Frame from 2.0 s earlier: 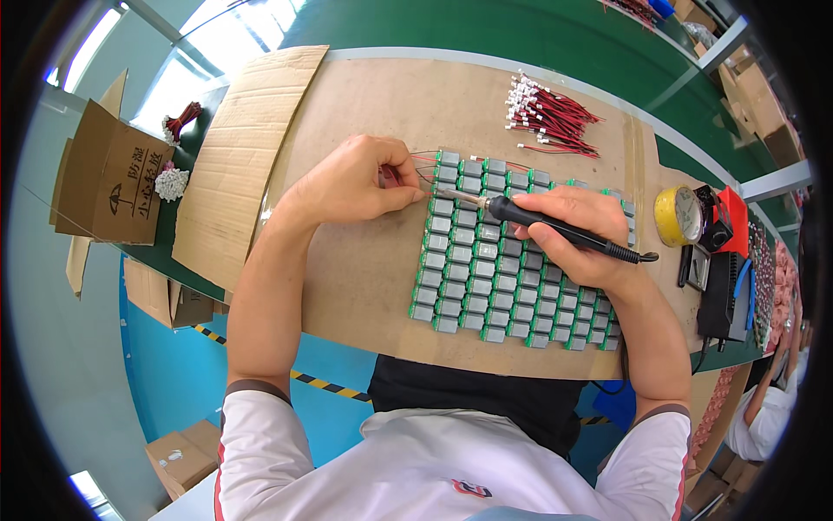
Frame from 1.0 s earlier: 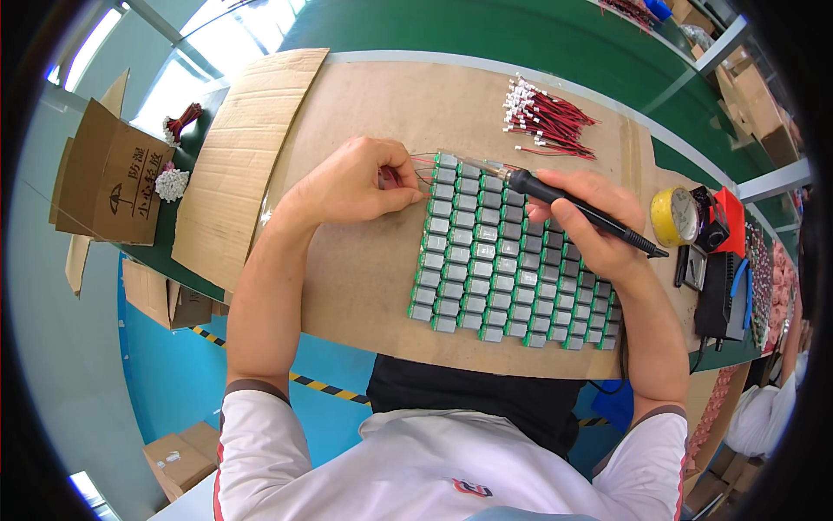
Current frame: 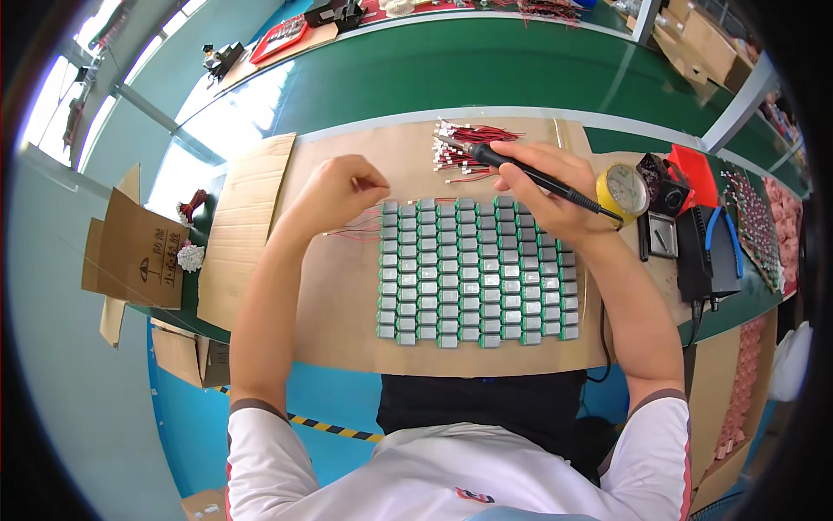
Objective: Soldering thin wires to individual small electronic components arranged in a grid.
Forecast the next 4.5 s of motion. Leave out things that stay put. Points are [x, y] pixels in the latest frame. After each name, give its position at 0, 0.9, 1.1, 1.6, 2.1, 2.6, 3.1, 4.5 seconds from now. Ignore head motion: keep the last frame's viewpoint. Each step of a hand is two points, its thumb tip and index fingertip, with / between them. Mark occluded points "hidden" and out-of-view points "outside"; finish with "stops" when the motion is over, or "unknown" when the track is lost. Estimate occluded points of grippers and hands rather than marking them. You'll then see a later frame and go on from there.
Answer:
black soldering iron: [523, 171] [528, 168] [529, 161] [508, 185] [492, 204] [489, 208] [471, 237] [458, 247]
red and black wire with white connector: [435, 199] [426, 179] [424, 178] [445, 217] [435, 218] [353, 254] stops
left hand: [380, 192]/[379, 189] [396, 190]/[394, 188] [400, 196]/[395, 192] [428, 229]/[421, 213] [436, 216]/[437, 217] [363, 243]/[364, 244] [371, 244]/[369, 247] [373, 242]/[367, 247]
right hand: [509, 174]/[499, 147] [506, 170]/[500, 142] [496, 166]/[492, 137] [475, 204]/[466, 175] [464, 224]/[456, 198] [476, 222]/[460, 182] [469, 246]/[448, 224] [456, 261]/[442, 232]

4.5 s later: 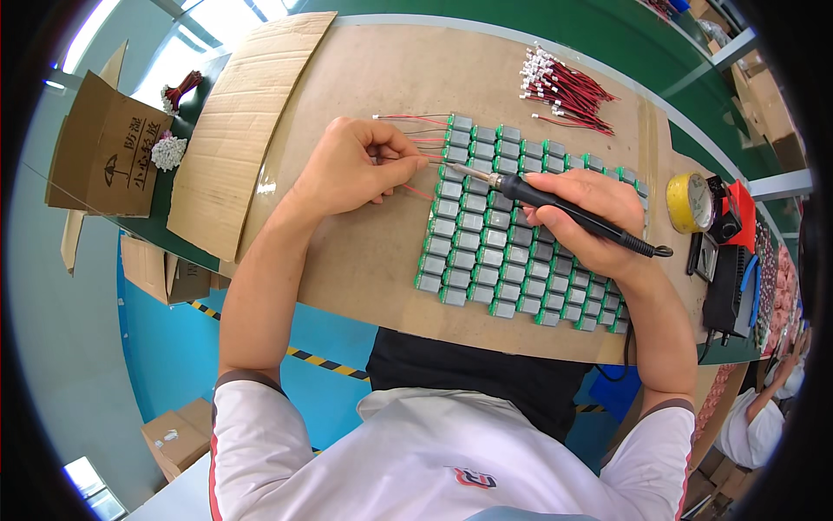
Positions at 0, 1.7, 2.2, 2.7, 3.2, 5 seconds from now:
left hand: [420, 162]/[410, 166] [420, 160]/[410, 164] [419, 161]/[409, 164] [409, 187]/[410, 174] [408, 187]/[414, 181] [416, 171]/[407, 170]

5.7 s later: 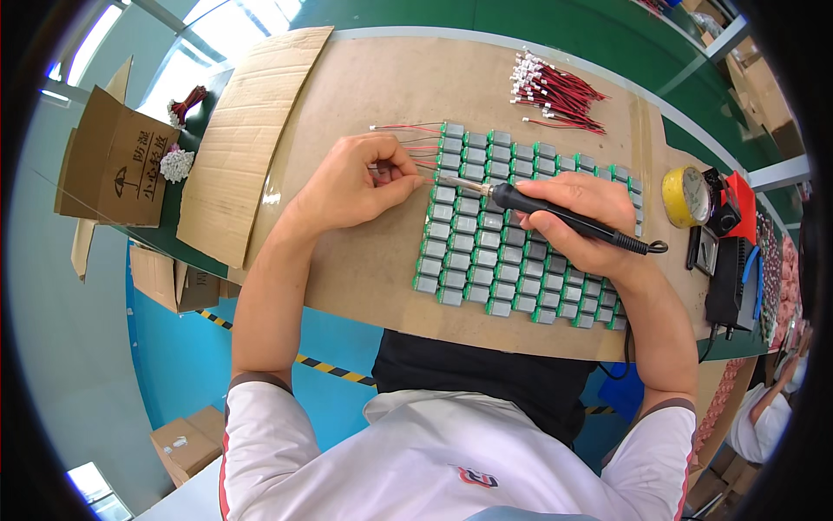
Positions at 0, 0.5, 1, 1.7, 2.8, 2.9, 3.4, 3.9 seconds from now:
black soldering iron: [541, 208] [538, 209] [579, 206] [663, 148] [640, 157] [638, 159] [609, 172] [598, 191]
red and black wire with white connector: [397, 173] [396, 177] [405, 176] [419, 174] stops
red and black wire with white connector: [557, 126] [557, 126] [557, 126] [557, 126] [558, 158] [559, 168] [547, 178] [420, 161]
left hand: [412, 181]/[404, 180] [411, 183]/[403, 182] [410, 183]/[401, 177] [492, 108]/[487, 101] [524, 172]/[517, 166] [526, 185]/[519, 177] [551, 197]/[547, 187] [454, 172]/[451, 169]
right hand: [529, 220]/[523, 185] [526, 221]/[522, 185] [546, 206]/[541, 174] [644, 132]/[643, 101] [606, 158]/[604, 111] [599, 163]/[596, 118] [574, 183]/[572, 146] [574, 194]/[559, 154]

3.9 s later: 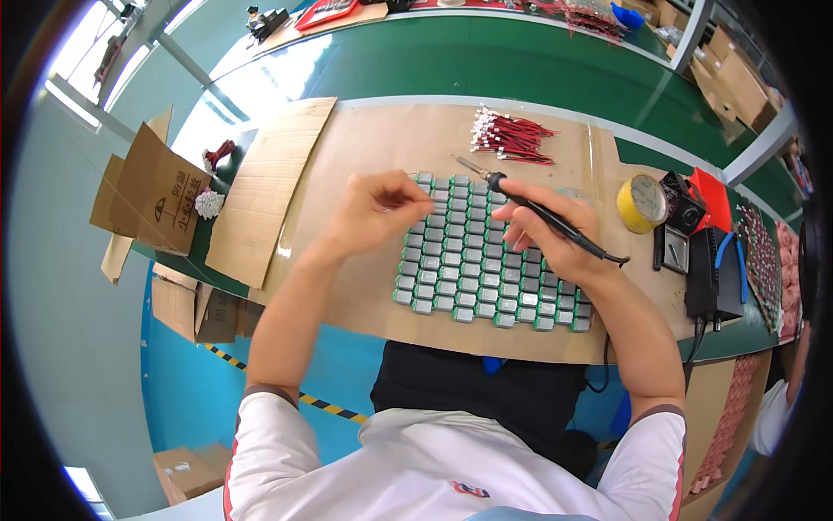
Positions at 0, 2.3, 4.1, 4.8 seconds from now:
black soldering iron: [536, 208] [492, 239] hidden [495, 236]
red and black wire with white connector: [401, 204] [382, 221] [381, 219] [388, 218]
left hand: [425, 211]/[424, 209] [392, 224]/[389, 222] [393, 224]/[390, 223] [393, 218]/[399, 207]
right hand: [515, 214]/[500, 184] [488, 253]/[478, 223] unknown

